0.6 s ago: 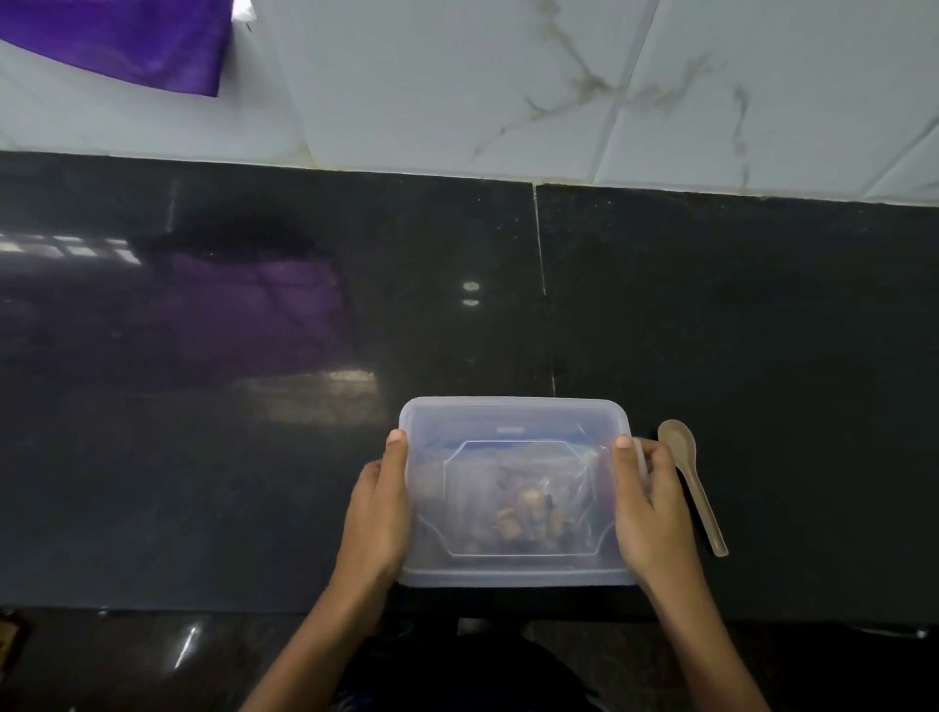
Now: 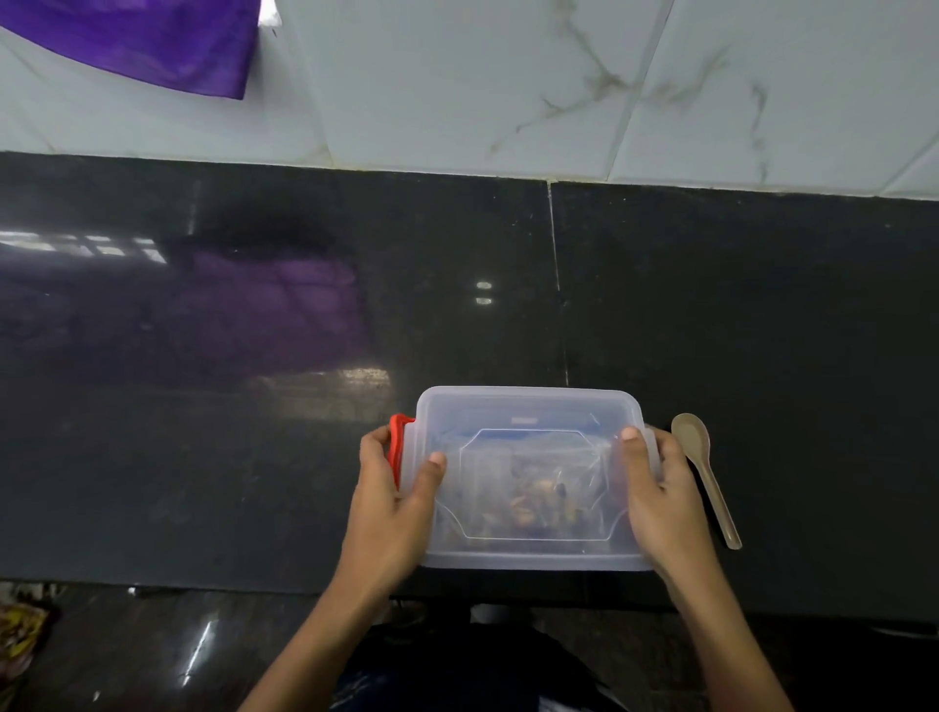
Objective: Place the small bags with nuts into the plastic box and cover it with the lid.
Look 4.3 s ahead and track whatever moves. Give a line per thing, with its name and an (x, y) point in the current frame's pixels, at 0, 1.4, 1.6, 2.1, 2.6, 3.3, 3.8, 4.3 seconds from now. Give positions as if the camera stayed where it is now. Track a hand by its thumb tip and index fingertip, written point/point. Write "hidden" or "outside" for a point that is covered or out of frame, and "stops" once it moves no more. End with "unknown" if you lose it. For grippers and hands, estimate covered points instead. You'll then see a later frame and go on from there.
clear plastic box with lid and red latches: (528, 479) (534, 479) (535, 479) (469, 320) (427, 262) stops
beige plastic spoon: (707, 476) (707, 476) (707, 476) (626, 426) hidden hidden hidden (655, 453)
left hand: (437, 446)/(408, 418) (391, 457)/(430, 479) (400, 451)/(435, 470) (407, 398)/(418, 400) (424, 330)/(432, 322) (484, 379)/(483, 367) (533, 424)/(516, 372) (498, 424)/(472, 374)
right hand: (632, 425)/(623, 425) (674, 462)/(625, 465) (647, 468)/(625, 480) (532, 207)/(523, 249) (439, 173)/(449, 198) (621, 366)/(610, 349) (713, 498)/(724, 491) (647, 473)/(660, 470)

